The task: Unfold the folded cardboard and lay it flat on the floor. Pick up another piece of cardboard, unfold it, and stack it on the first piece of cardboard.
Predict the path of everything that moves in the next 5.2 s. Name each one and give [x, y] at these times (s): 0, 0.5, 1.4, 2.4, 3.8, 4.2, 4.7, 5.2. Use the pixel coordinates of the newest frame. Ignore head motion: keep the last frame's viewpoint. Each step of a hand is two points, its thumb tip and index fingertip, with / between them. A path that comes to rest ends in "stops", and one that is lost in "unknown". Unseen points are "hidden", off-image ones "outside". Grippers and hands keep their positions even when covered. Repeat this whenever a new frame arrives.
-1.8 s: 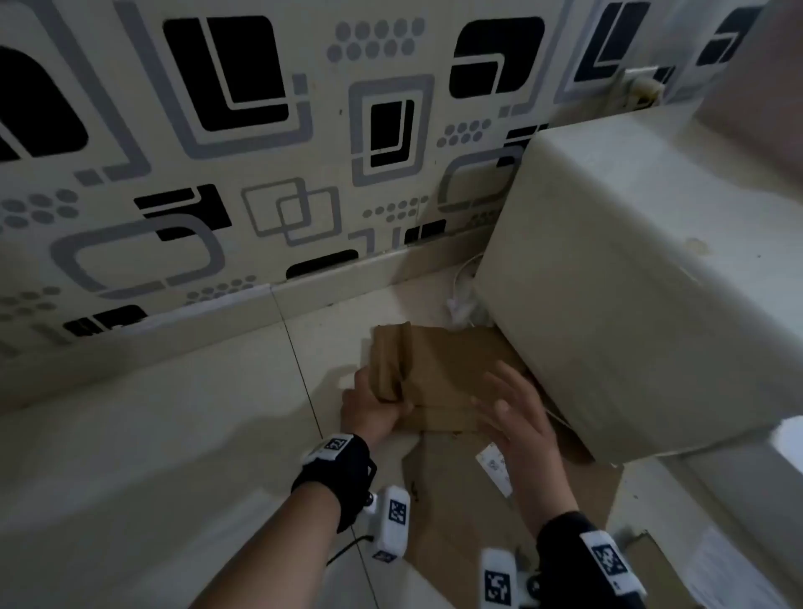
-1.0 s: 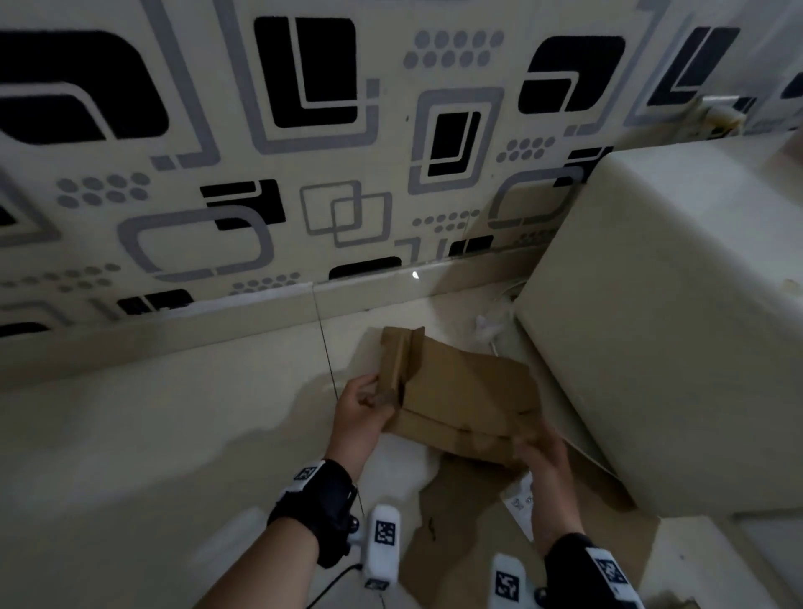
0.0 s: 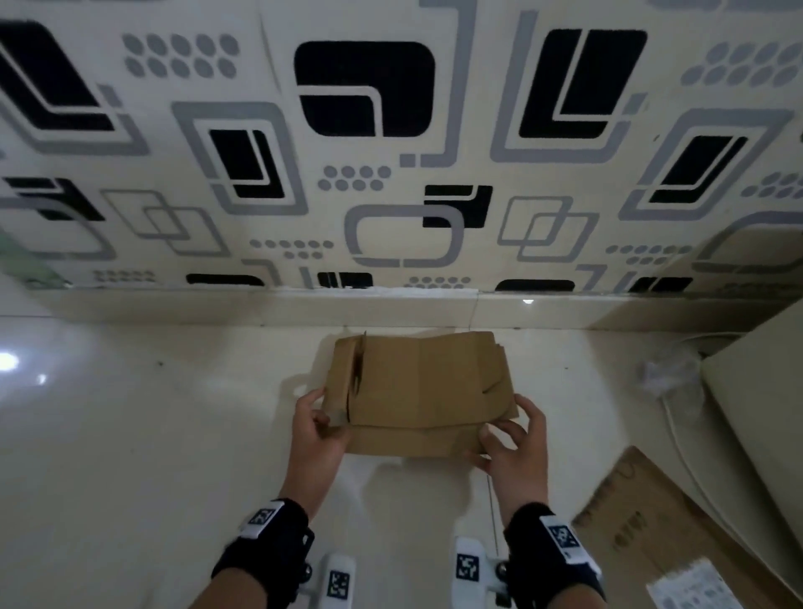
small plain brown folded cardboard: [420, 392] [363, 380] [359, 375] [359, 375] [359, 375] [359, 375] hidden hidden
flat cardboard with white barcode label: [671, 559] [671, 559] [671, 559] [671, 559] [579, 490] [498, 427] [387, 419] [368, 409]
left hand: [346, 430]/[328, 389] [299, 424]/[273, 387] [352, 403]/[314, 352] [622, 560]/[572, 482] [506, 460]/[488, 412] [422, 424]/[398, 384] [314, 418]/[288, 387] [305, 407]/[284, 385]
right hand: [485, 433]/[509, 394] [407, 430]/[442, 373] [406, 406]/[463, 363] [658, 515]/[722, 486] [694, 533]/[715, 513] [585, 463]/[600, 407] [461, 410]/[467, 383] [454, 419]/[455, 380]

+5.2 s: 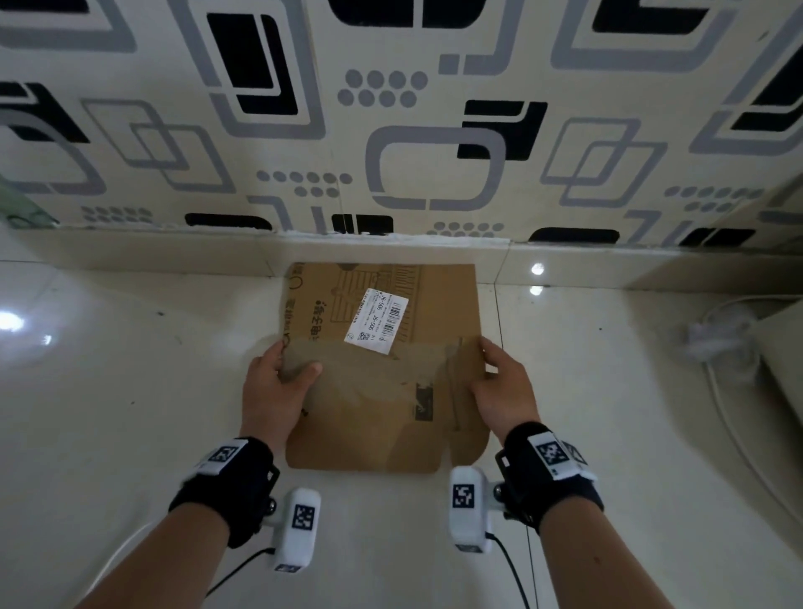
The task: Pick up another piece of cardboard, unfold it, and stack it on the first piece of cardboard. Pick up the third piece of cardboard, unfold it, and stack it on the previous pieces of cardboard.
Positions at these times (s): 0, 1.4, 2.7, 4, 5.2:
flattened cardboard box with QR code: hidden hidden outside outside [698, 466]
left hand: [316, 361]/[293, 338] [490, 322]/[481, 310] outside [749, 606]/[746, 590] [509, 363]/[502, 349]
right hand: [480, 377]/[481, 336] [581, 397]/[637, 347] outside outside outside/[791, 536]

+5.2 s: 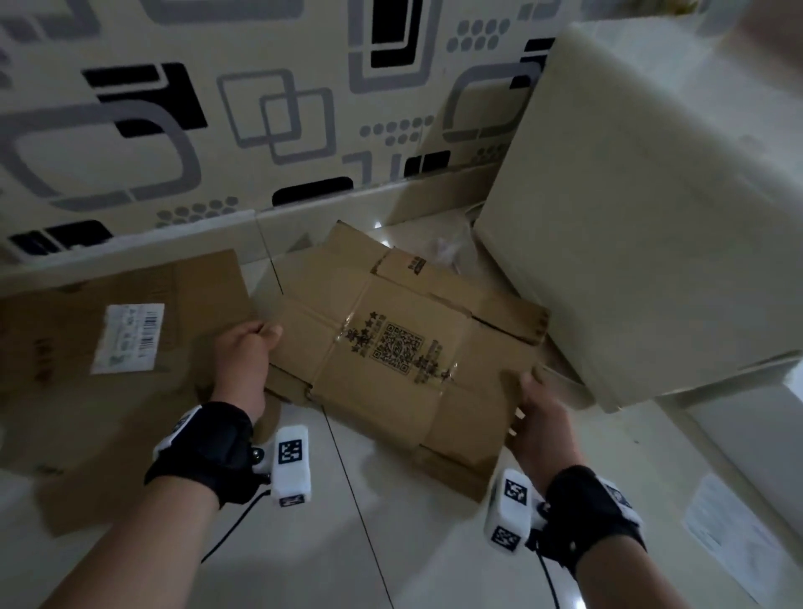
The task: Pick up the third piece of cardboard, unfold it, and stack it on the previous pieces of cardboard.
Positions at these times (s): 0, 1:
flattened cardboard box with QR code: [401, 352] [161, 346]
left hand: [277, 328]/[273, 317] outside
right hand: [519, 381]/[505, 370] [278, 336]/[301, 298]

